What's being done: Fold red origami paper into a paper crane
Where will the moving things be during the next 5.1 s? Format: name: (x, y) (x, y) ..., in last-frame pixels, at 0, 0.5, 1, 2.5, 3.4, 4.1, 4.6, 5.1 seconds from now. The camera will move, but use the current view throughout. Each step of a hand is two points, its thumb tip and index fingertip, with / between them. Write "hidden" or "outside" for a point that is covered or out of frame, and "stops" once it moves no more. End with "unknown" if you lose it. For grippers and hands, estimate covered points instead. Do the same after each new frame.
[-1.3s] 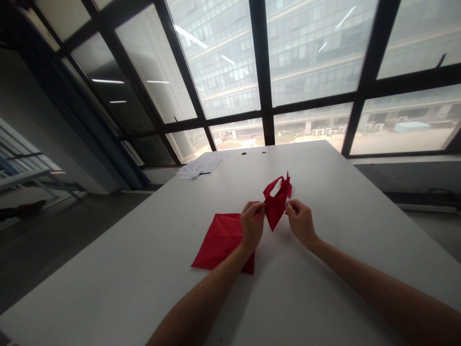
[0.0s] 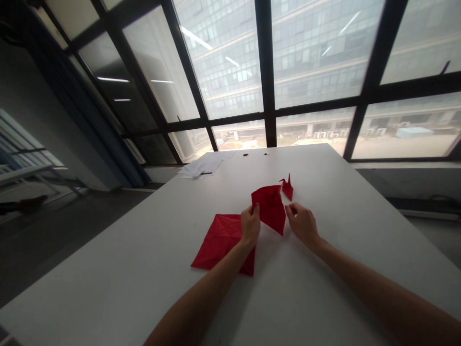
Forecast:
red origami crane / creased paper sheet: (270, 207) (266, 206) (271, 207) (279, 216) (228, 236) (233, 241) (232, 245) (234, 245)
left hand: (260, 203)/(259, 216) (257, 203)/(258, 214) (255, 204)/(236, 193) (255, 201)/(254, 203) (165, 205)/(164, 196) (220, 240)/(219, 223) (213, 232)/(216, 224) (234, 242)/(236, 223)
right hand: (287, 206)/(287, 214) (283, 213)/(282, 217) (295, 205)/(295, 209) (292, 199)/(293, 206) (235, 261)/(217, 256) (235, 258)/(225, 251) (244, 242)/(242, 233) (249, 244)/(241, 232)

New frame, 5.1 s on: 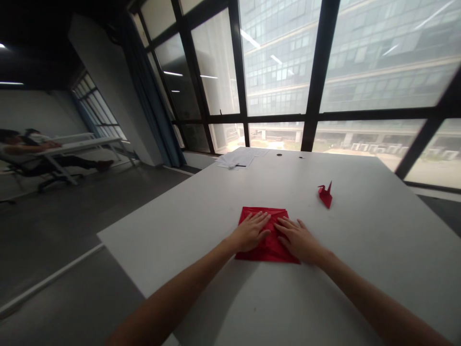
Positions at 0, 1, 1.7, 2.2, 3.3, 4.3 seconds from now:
red origami crane / creased paper sheet: (266, 235) (266, 237) (269, 238) (266, 239) (253, 240) (253, 240)
small red origami crane: (326, 197) (326, 197) (326, 197) (326, 197) (322, 198) (326, 208)
left hand: (267, 232)/(270, 216) (262, 214)/(266, 207) (280, 231)/(282, 218) (265, 221)/(263, 209) (276, 195)/(281, 193) (316, 201)/(314, 205)
right hand: (280, 238)/(273, 225) (279, 229)/(275, 218) (297, 235)/(293, 241) (292, 211)/(284, 214) (325, 190)/(326, 191) (343, 204)/(342, 206)

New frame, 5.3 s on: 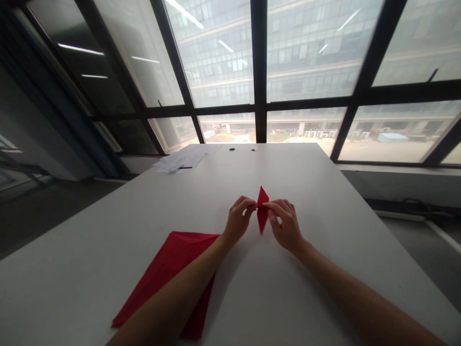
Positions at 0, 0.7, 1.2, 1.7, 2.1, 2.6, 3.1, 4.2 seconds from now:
small red origami crane: (262, 209) (271, 209) (269, 211) (261, 207) (272, 211) (275, 210) (268, 216) (256, 206)
left hand: (258, 207)/(258, 208) (262, 210)/(264, 211) (263, 210)/(266, 210) (256, 210)/(261, 206) (267, 215)/(266, 212) (266, 216)/(269, 209) (260, 210)/(263, 202) (248, 202)/(250, 206)
right hand: (269, 213)/(262, 205) (277, 202)/(276, 202) (278, 208)/(271, 201) (271, 206)/(267, 204) (278, 200)/(281, 195) (277, 202)/(277, 206) (275, 204)/(274, 209) (277, 208)/(273, 199)

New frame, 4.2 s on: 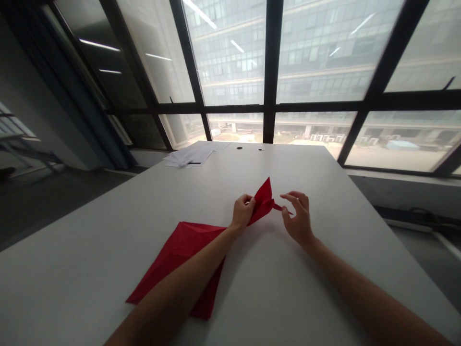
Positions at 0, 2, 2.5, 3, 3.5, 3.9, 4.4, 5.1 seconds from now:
small red origami crane: (263, 202) (276, 201) (271, 210) (277, 212) (270, 202) (270, 204) (262, 201) (268, 212)
left hand: (255, 198)/(256, 203) (263, 206)/(263, 207) (264, 203)/(258, 187) (271, 215)/(273, 211) (261, 201)/(265, 204) (263, 201)/(263, 202) (247, 197)/(249, 191) (256, 200)/(259, 201)
right hand: (284, 205)/(280, 196) (292, 201)/(288, 206) (286, 202)/(282, 206) (287, 202)/(283, 207) (290, 200)/(286, 197) (278, 205)/(282, 195) (276, 210)/(277, 215) (278, 209)/(279, 209)

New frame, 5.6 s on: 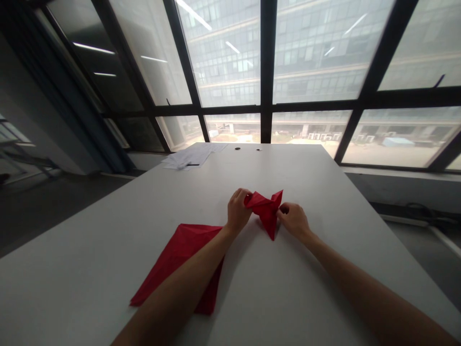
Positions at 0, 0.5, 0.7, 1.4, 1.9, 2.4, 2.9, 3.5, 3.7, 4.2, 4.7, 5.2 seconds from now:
small red origami crane: (267, 210) (268, 204) (267, 208) (269, 211) (267, 211) (267, 211) (267, 212) (267, 209) (273, 202) (281, 193) (275, 202) (273, 201)
left hand: (249, 200)/(253, 198) (257, 203)/(255, 194) (256, 198)/(258, 195) (264, 207)/(266, 194) (263, 207)/(265, 196) (263, 208)/(266, 197) (262, 208)/(265, 196) (259, 203)/(261, 192) (262, 202)/(263, 192) (263, 203)/(265, 202) stops
right hand: (278, 210)/(278, 214) (284, 202)/(282, 206) (281, 204)/(281, 209) (282, 198)/(279, 201) (276, 205)/(281, 208) (280, 203)/(279, 207) (282, 203)/(278, 202) (283, 203)/(278, 203) (287, 201)/(284, 202) (292, 196)/(292, 196) (284, 200)/(287, 202) (288, 202)/(285, 202)

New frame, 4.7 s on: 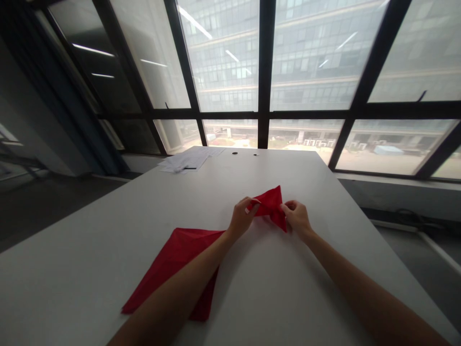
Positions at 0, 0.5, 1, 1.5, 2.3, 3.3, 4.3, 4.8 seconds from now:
small red origami crane: (271, 207) (269, 205) (274, 202) (272, 201) (277, 208) (298, 186) (274, 227) (292, 214)
left hand: (259, 205)/(261, 206) (260, 205)/(263, 207) (255, 204)/(256, 204) (267, 214)/(270, 211) (268, 217)/(274, 218) (242, 196)/(250, 193) (201, 193)/(205, 188) (202, 195)/(207, 191)
right hand: (280, 205)/(283, 207) (284, 207)/(281, 206) (291, 202)/(291, 200) (285, 199)/(284, 200) (294, 205)/(293, 199) (307, 196)/(299, 191) (277, 241)/(269, 238) (276, 246)/(274, 235)

